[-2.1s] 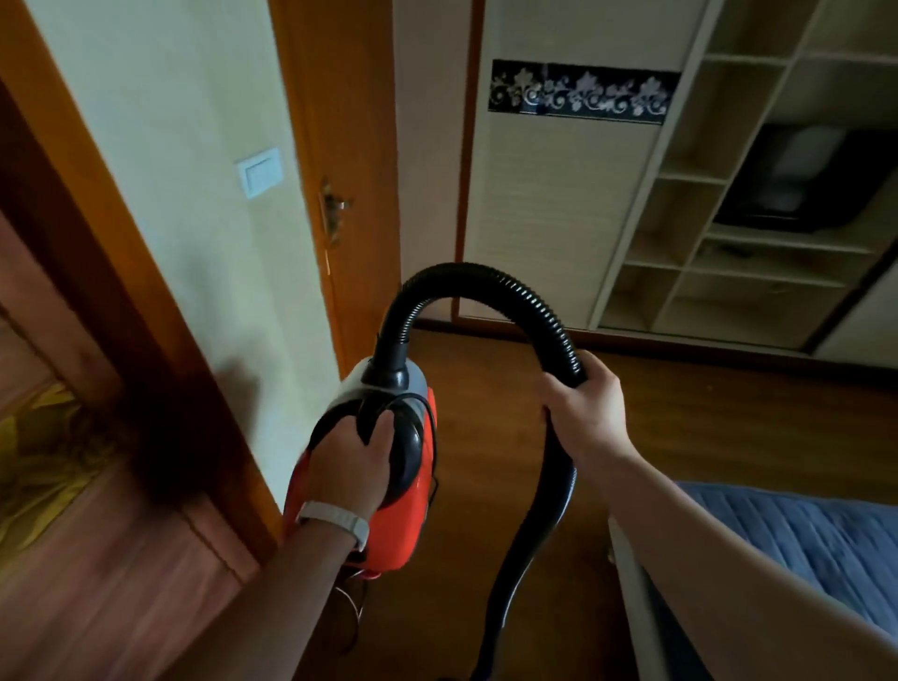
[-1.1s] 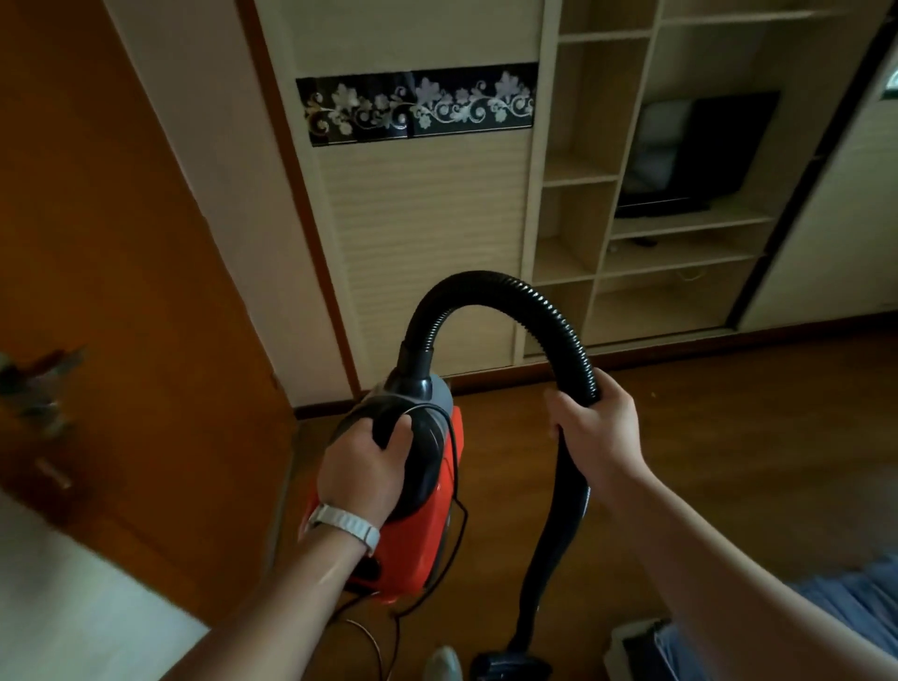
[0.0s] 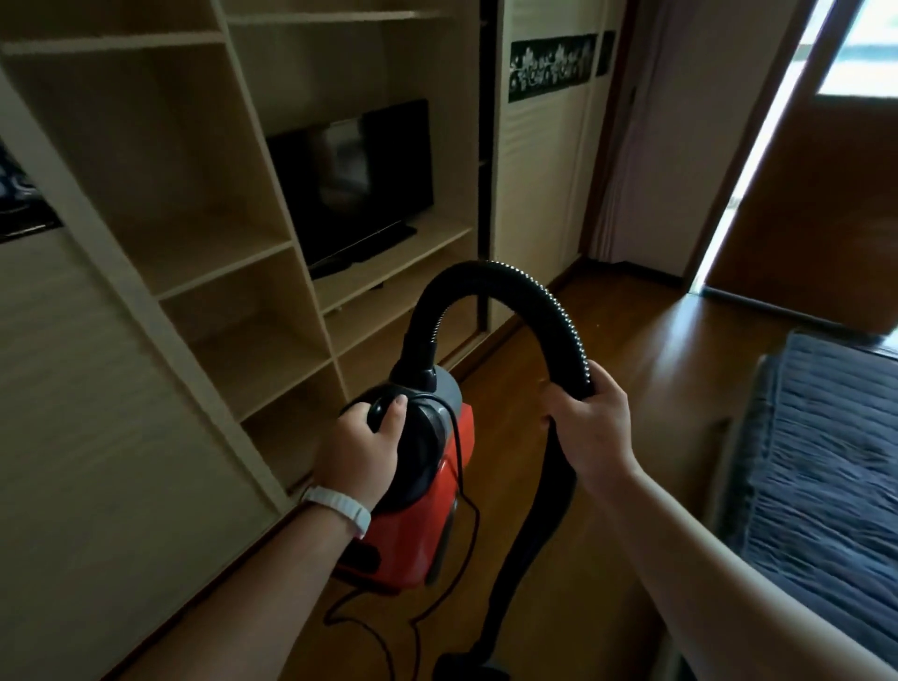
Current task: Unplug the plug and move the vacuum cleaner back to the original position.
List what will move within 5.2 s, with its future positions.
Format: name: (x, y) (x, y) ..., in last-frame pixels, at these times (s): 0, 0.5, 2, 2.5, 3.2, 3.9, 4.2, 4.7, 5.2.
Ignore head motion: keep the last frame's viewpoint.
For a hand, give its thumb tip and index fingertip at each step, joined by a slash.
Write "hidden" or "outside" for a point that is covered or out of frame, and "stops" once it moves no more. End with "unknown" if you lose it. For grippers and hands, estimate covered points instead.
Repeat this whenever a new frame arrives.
red and black vacuum cleaner with hose: (411, 480) (500, 321) (704, 177) (770, 154) (866, 144) outside outside outside outside
left hand: (397, 397)/(378, 442) (499, 275)/(482, 299) (715, 150)/(697, 168) (784, 136)/(769, 152) (886, 125)/(869, 139) outside outside outside outside
right hand: (541, 395)/(550, 383) (603, 280)/(611, 282) (780, 155)/(783, 154) (843, 136)/(846, 138) outside outside outside outside outside

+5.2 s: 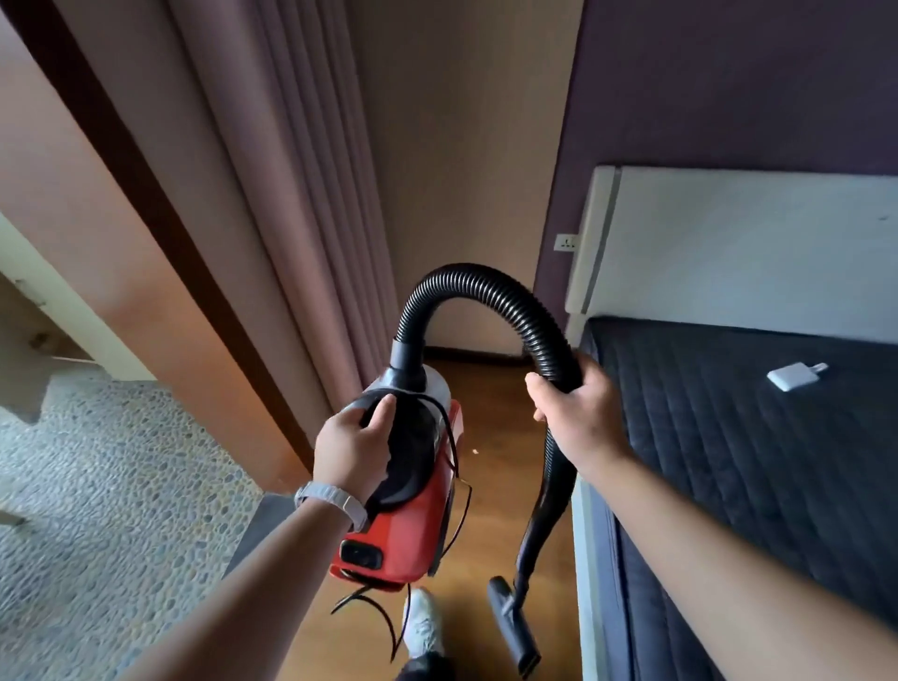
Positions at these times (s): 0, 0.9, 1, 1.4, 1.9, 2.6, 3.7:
red and black vacuum cleaner with hose: (403, 477) (448, 280) (456, 278) (486, 275) (496, 306) (484, 372) (490, 382)
left hand: (390, 396)/(388, 432) (452, 251)/(449, 279) (458, 251)/(454, 278) (474, 264)/(478, 279) (486, 306)/(491, 319) (477, 354)/(483, 365) (485, 358)/(489, 363)
right hand: (528, 378)/(541, 380) (529, 236)/(536, 234) (531, 238)/(538, 233) (536, 241)/(543, 238) (524, 275)/(532, 270) (519, 346)/(524, 345) (523, 351)/(530, 341)

